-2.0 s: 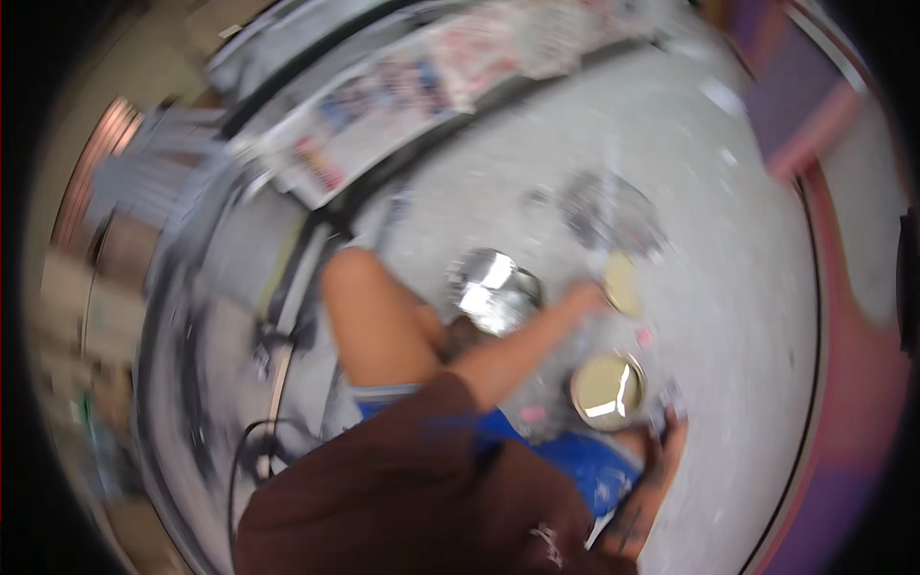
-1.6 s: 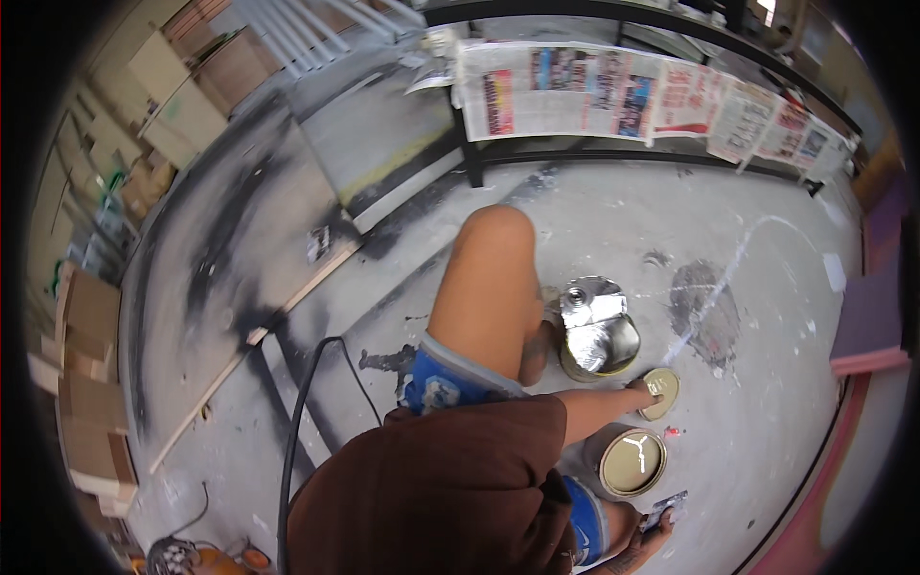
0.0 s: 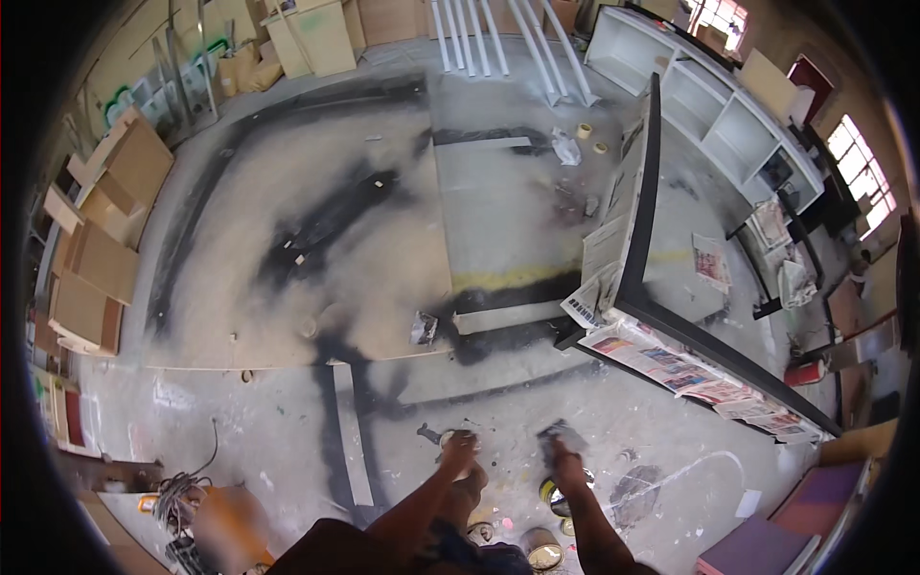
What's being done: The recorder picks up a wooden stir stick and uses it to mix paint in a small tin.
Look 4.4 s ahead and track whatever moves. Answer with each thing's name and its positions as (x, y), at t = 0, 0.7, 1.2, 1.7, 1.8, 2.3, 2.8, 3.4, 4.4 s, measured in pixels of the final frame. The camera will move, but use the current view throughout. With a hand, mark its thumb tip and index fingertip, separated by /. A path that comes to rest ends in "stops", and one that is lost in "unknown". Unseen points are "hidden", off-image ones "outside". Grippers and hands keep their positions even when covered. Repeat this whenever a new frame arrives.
crumpled blue-gray scrap: (561, 437) (437, 319) (437, 319) (437, 319) (437, 319) hidden hidden hidden hidden
left hand: (474, 444)/(475, 436) (392, 436)/(398, 437) (382, 346)/(389, 343) (330, 204)/(354, 193) (332, 190)/(358, 181) (362, 28)/(387, 28) (456, 47)/(465, 57) (561, 35)/(564, 39) (617, 21)/(621, 26)
right hand: (554, 444)/(551, 444) (425, 347)/(431, 367) (402, 334)/(386, 348) (311, 181)/(314, 167) (317, 159)/(318, 148) (403, 73)/(394, 83) outside (579, 68)/(581, 72) (663, 41)/(662, 42)

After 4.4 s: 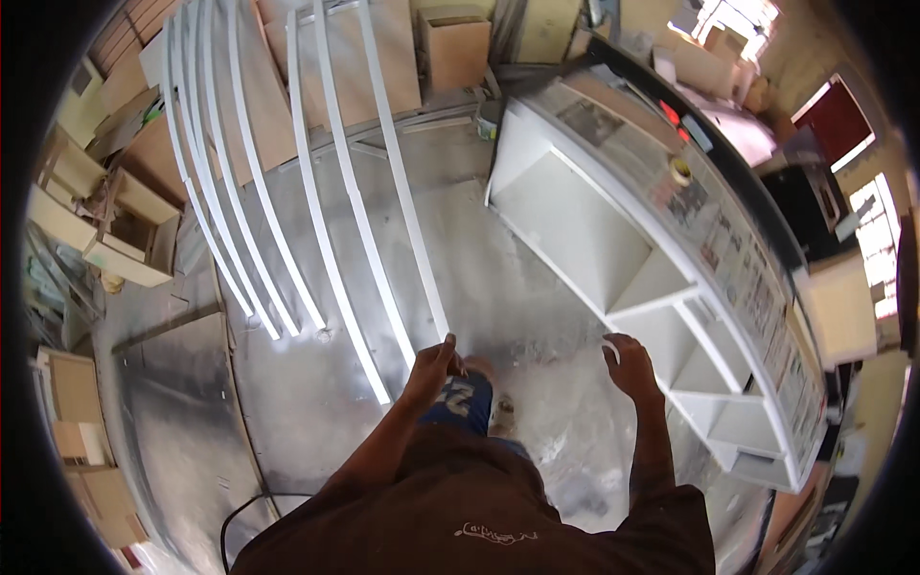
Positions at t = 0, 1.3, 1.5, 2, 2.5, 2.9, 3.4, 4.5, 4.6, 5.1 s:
wooden stir stick: hidden (441, 128) (441, 128) (442, 131) (455, 141) hidden hidden (413, 554) (402, 559) (302, 567)
left hand: (441, 331)/(450, 361) (427, 135)/(433, 142) (442, 126)/(444, 132) (430, 112)/(435, 118) (429, 105)/(432, 112) (394, 130)/(396, 139) (392, 262)/(403, 260) (451, 518)/(467, 523) (453, 530)/(465, 538) (346, 553)/(357, 562)
right hand: (606, 349)/(606, 337) (465, 168)/(467, 172) (458, 155)/(461, 153) (451, 141)/(447, 134) (466, 157)/(471, 152) (422, 141)/(421, 137) (410, 174)/(409, 170) (364, 549)/(392, 547) (328, 551)/(354, 555) (329, 558)/(332, 566)

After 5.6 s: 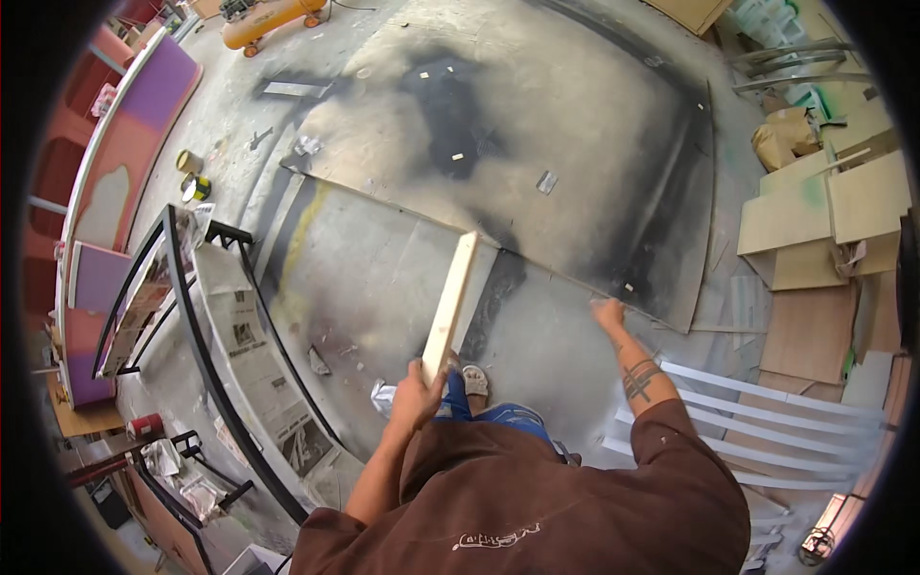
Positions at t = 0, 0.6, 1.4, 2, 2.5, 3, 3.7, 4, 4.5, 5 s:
wooden stir stick: (450, 309) (468, 177) (509, 111) (511, 28) (527, 6) outside outside outside outside outside
small gray sandpaper piece: (548, 183) (546, 185) (505, 68) (495, 6) outside outside outside (520, 3) outside outside
left hand: (448, 368)/(423, 360) (474, 188)/(469, 198) (501, 126)/(500, 133) (530, 49)/(514, 55) (557, 25)/(532, 29) (557, 11)/(527, 16) (538, 25)/(508, 12) (533, 32)/(508, 13) (517, 16)/(515, 21) (540, 17)/(548, 23)
right hand: (588, 301)/(599, 299) (540, 195)/(565, 195) (517, 98)/(503, 94) (510, 20)/(489, 15) outside outside outside (533, 4)/outside (532, 0)/outside (521, 13)/(503, 6)

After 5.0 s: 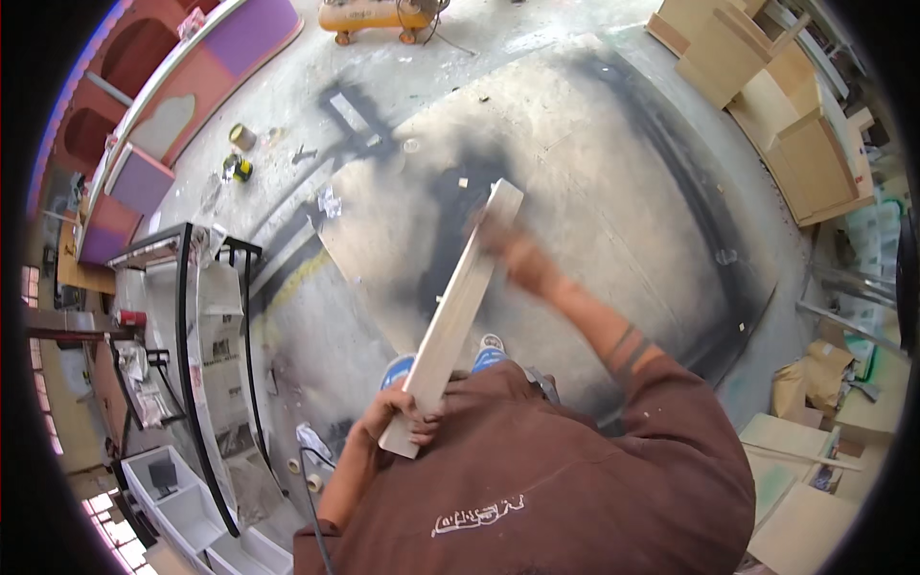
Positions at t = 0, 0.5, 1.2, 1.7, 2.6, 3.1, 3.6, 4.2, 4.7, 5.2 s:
wooden stir stick: (453, 316) (454, 305) (322, 220) (302, 115) (287, 43) (254, 42) (261, 46) (244, 68) (229, 102) (217, 91)
small gray sandpaper piece: (487, 230) (408, 298) (241, 106) (276, 14) (238, 23) (220, 21) (250, 17) outside (291, 43) (233, 64)
left hand: (411, 409)/(449, 383) (433, 377)/(459, 360) (330, 224)/(336, 228) (283, 144)/(302, 138) (290, 50)/(300, 49) (255, 46)/(263, 49) (272, 43)/(268, 52) (260, 58)/(257, 66) (239, 92)/(241, 95) (223, 87)/(226, 89)
right hand: (472, 303)/(444, 298) (498, 271)/(467, 264) (402, 161)/(362, 139) (359, 71)/(337, 61) (310, 41)/(295, 45) (278, 44)/(265, 50) (292, 43)/(286, 51) outside (337, 59)/(337, 66) (306, 65)/(313, 69)

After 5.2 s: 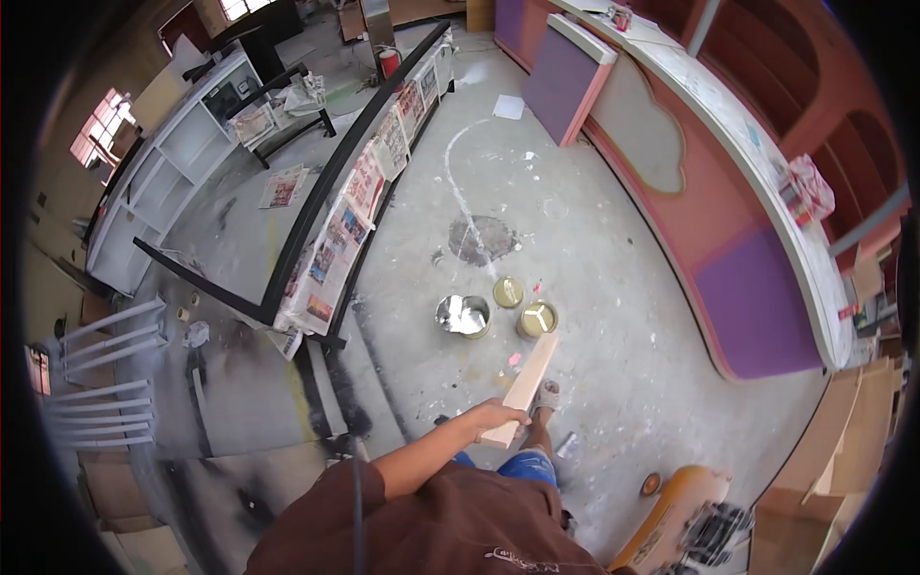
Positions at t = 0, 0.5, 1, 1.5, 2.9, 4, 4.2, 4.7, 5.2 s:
wooden stir stick: (522, 391) (580, 369) (662, 296) (676, 304) (533, 305) (533, 296) stops
left hand: (511, 420)/(510, 419) (595, 371)/(589, 378) (626, 334)/(617, 303) (626, 333)/(624, 297) (477, 317)/(488, 315) (478, 329)/(486, 323) stops
right hand: (554, 496)/(554, 492) (602, 371)/(601, 331) (649, 290)/(646, 298) (669, 296)/(665, 304) (521, 308)/(518, 297) (526, 292)/(520, 298) (536, 285)/(524, 290) stops

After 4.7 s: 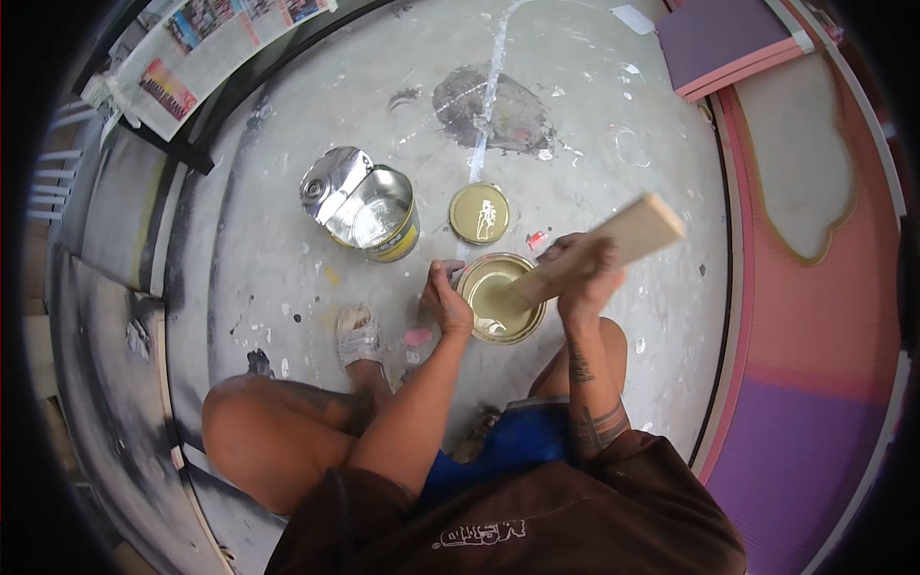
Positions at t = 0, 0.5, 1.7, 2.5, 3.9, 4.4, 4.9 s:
wooden stir stick: (586, 259) (584, 262) (573, 263) (573, 263) (594, 260) (568, 275) (548, 289)
right hand: (606, 246)/(562, 241) (615, 253)/(569, 244) (603, 261)/(568, 244) (617, 255)/(580, 238) (611, 250)/(581, 232) (571, 285)/(549, 263) (562, 296)/(531, 276)

